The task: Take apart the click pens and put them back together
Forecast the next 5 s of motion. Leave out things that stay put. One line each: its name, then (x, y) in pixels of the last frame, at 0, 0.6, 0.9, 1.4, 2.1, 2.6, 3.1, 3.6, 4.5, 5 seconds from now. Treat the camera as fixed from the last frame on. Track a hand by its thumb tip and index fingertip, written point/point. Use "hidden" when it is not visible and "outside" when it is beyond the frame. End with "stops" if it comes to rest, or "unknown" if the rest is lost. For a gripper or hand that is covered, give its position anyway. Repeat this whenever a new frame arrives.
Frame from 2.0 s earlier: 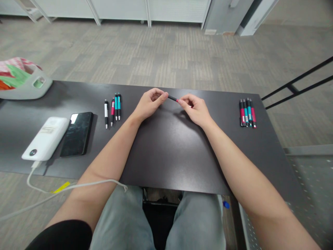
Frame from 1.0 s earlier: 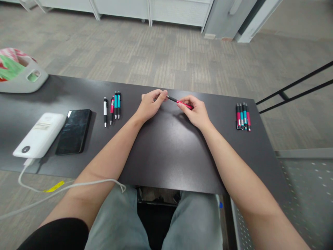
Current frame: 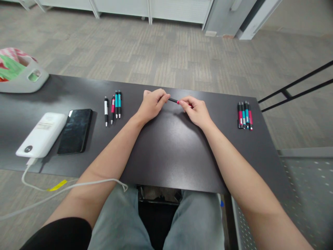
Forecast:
red click pen: (179, 103) (180, 102) (181, 100) (194, 95) (192, 100) (228, 100) (233, 114) (232, 116) (238, 114) (237, 114)
left hand: (172, 92)/(165, 103) (174, 94)/(168, 102) (172, 93)/(169, 99) (181, 103)/(177, 105) (174, 97)/(170, 104) (173, 102)/(171, 106) stops
right hand: (176, 101)/(177, 105) (178, 100)/(180, 106) (179, 101)/(183, 100) (199, 87)/(202, 80) (186, 88)/(191, 80) (233, 101)/(236, 104) (229, 121)/(225, 119) (226, 122)/(228, 116) (235, 121)/(232, 121) (236, 119)/(238, 112)

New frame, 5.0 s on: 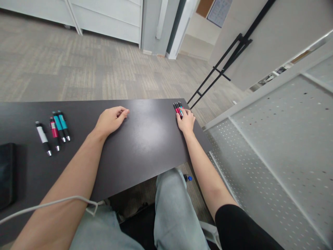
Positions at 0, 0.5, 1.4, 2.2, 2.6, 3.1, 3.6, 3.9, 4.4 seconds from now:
red click pen (barrel): (55, 133) (55, 133) (55, 133) (54, 134) (42, 148) (112, 123) (134, 106) (134, 109) (137, 108)
black pen grip section: (57, 142) (57, 142) hidden hidden hidden (99, 114) (129, 104) stops
left hand: (128, 112)/(128, 115) (128, 112)/(128, 116) (58, 139)/(49, 137) (64, 144)/(58, 145) (27, 152)/(13, 159) (99, 103)/(95, 110) (128, 98)/(128, 101) (125, 97)/(127, 101) (125, 96)/(126, 101)
right hand: (177, 114)/(177, 109) (177, 114)/(177, 110) (175, 112)/(177, 107) (175, 113)/(176, 110) (175, 113)/(175, 110) (170, 115)/(168, 117) (135, 105)/(134, 112) (132, 105)/(134, 116) (130, 108)/(133, 109)

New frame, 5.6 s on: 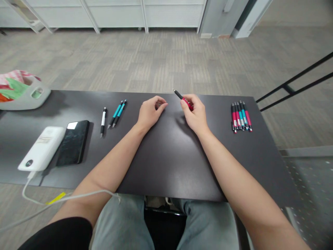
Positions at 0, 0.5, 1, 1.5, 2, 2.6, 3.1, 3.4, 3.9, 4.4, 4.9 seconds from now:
red click pen (barrel): (185, 101) (182, 103) (166, 113) (170, 111) (170, 110) (171, 113) (173, 112) (176, 111) (181, 107) (185, 105) (185, 106)
black pen grip section: (178, 94) (176, 95) (162, 104) (161, 104) (160, 106) (160, 106) (159, 106) (154, 101) (153, 96) (169, 115) (169, 120)
white ink refill: hidden hidden hidden hidden hidden hidden (167, 110) (166, 106) (174, 99) (181, 94) (181, 95)
small metal spring: hidden hidden hidden hidden hidden hidden hidden hidden (168, 91) (177, 86) (176, 86)
left hand: (165, 105)/(165, 104) (169, 101)/(167, 95) (163, 104)/(169, 101) (167, 103)/(163, 105) (168, 104)/(161, 107) (170, 104)/(162, 106) (167, 101)/(158, 105) (159, 95)/(155, 99) (155, 94)/(150, 99) (172, 118)/(174, 113) (171, 126)/(171, 117)
right hand: (180, 100)/(180, 100) (179, 99)/(175, 104) (163, 108)/(164, 121) (160, 114)/(166, 112) (164, 110)/(168, 113) (163, 112)/(167, 111) (164, 112)/(169, 111) (166, 109)/(166, 110) (173, 101)/(174, 106) (181, 95)/(179, 103) (181, 95)/(179, 103)

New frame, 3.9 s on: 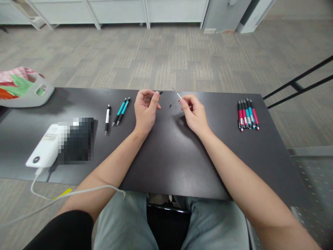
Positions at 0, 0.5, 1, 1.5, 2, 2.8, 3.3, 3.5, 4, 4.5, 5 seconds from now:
red click pen (barrel): (186, 105) (191, 102) (191, 103) (190, 103) (189, 103) (185, 108) (193, 103) (195, 104) (204, 101) (201, 98) (198, 100)
black pen grip section: (158, 93) (174, 112) (173, 118) (177, 105) (175, 107) stops
white ink refill: (179, 97) (186, 91) (187, 92) (187, 92) (186, 91) (172, 100) (189, 85) (192, 84) (207, 78) (201, 80) (191, 86)
small metal spring: (173, 88) (182, 83) (182, 83) (183, 84) (183, 85) (162, 95) (171, 99) (175, 101) (181, 104) (182, 106) (182, 107)
left hand: (160, 91)/(155, 96) (176, 116)/(178, 111) (176, 124)/(175, 115) (178, 112)/(178, 97) (177, 114)/(176, 103) (162, 89)/(157, 95) (168, 103)/(172, 96) (170, 105)/(176, 103) (180, 106)/(182, 101) (183, 107)/(184, 105) (183, 101)/(179, 94)
right hand: (179, 99)/(178, 103) (186, 92)/(184, 100) (187, 92)/(183, 100) (186, 91)/(183, 100) (186, 92)/(183, 100) (173, 103)/(175, 109) (189, 90)/(187, 97) (190, 87)/(189, 97) (210, 84)/(200, 89) (201, 85)/(194, 91) (192, 92)/(188, 96)

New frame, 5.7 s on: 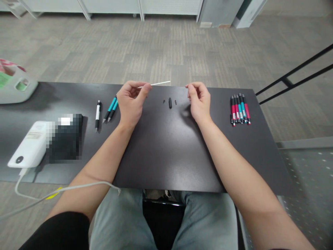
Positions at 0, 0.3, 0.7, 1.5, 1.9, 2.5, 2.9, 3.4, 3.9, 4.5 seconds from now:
red click pen (barrel): (193, 92) (197, 89) (198, 90) (197, 93) (200, 93) (187, 90) (181, 105) (197, 102) (197, 103) (191, 97)
white ink refill: (155, 84) (178, 100) (182, 103) stops
left hand: (152, 80)/(146, 87) (176, 103)/(175, 108) (184, 112)/(182, 111) (184, 114)/(182, 113) (183, 114)/(180, 113) (170, 100)/(168, 99) (139, 76)/(141, 84) (147, 81)/(144, 81) (150, 81)/(144, 83) (151, 81)/(146, 87)
right hand: (189, 81)/(185, 89) (203, 79)/(193, 85) (204, 78)/(193, 85) (202, 78)/(191, 82) (205, 79)/(198, 80) (181, 90)/(180, 81) (174, 107)/(173, 106) (195, 104)/(198, 99) (193, 109)/(193, 96) (186, 102)/(187, 95)

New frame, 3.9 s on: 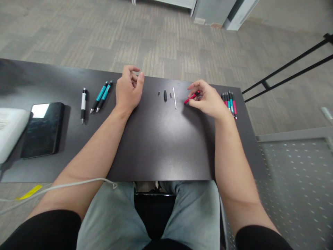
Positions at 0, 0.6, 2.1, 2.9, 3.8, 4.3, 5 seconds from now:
red click pen (barrel): (191, 97) (186, 91) (182, 98) (182, 100) (205, 77) (205, 78) (186, 85)
left hand: (145, 71)/(139, 73) (146, 71)/(141, 77) (144, 72)/(141, 78) (145, 80)/(145, 82) (177, 97)/(176, 93) (178, 97)/(176, 96) (166, 91)/(165, 92)
right hand: (188, 103)/(188, 91) (180, 96)/(182, 89) (184, 94)/(182, 85) (180, 112)/(178, 91) (213, 66)/(193, 74) (214, 62)/(194, 78) (185, 80)/(180, 91)

